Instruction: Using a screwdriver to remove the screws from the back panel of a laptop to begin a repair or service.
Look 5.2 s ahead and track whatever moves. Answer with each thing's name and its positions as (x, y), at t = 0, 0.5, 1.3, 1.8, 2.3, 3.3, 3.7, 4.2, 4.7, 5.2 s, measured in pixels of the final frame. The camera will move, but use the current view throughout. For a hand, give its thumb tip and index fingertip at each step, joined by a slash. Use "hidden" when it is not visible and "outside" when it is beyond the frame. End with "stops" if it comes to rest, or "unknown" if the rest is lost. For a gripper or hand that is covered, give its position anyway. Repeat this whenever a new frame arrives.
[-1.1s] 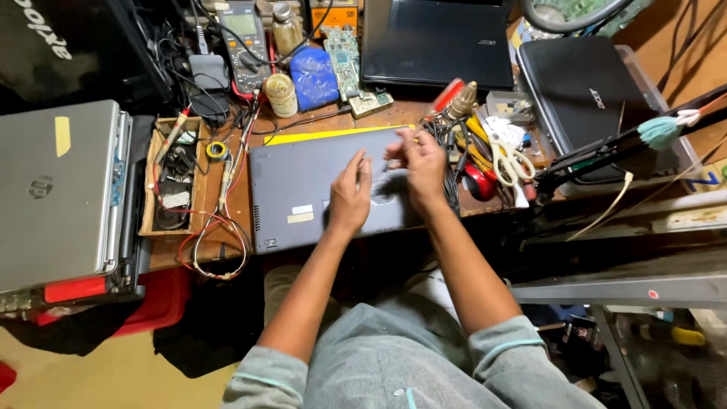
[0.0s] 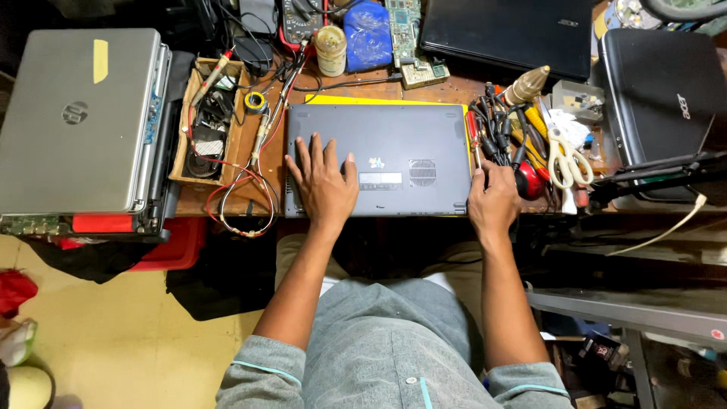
dark gray laptop: (378, 160) (378, 160) (378, 160) (378, 160) (378, 160) (382, 124) (384, 139) (380, 143) (379, 144) (374, 143)
left hand: (350, 159)/(331, 144) (350, 159)/(332, 144) (351, 160)/(333, 144) (351, 159)/(333, 143) (338, 154)/(317, 140) (259, 86)/(266, 96) (272, 101)/(272, 109) (268, 112)/(270, 113) (268, 116)/(269, 117) (263, 119)/(266, 121)
right hand: (478, 171)/(481, 164) (479, 172)/(482, 165) (481, 176)/(478, 165) (481, 174)/(475, 163) (471, 166)/(473, 157) (509, 101)/(501, 107) (499, 125)/(492, 124) (450, 119)/(469, 106) (417, 130)/(421, 108) (378, 138)/(388, 109)

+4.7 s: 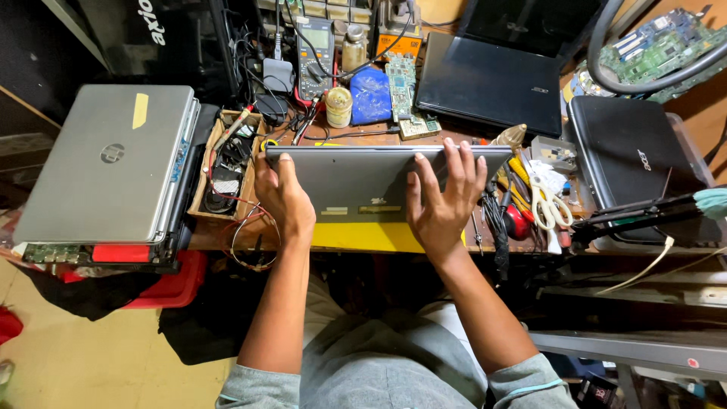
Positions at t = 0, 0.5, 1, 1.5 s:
right hand: (413, 174)/(417, 156) (380, 179)/(389, 156) (350, 183)/(365, 158) (307, 188)/(323, 163)

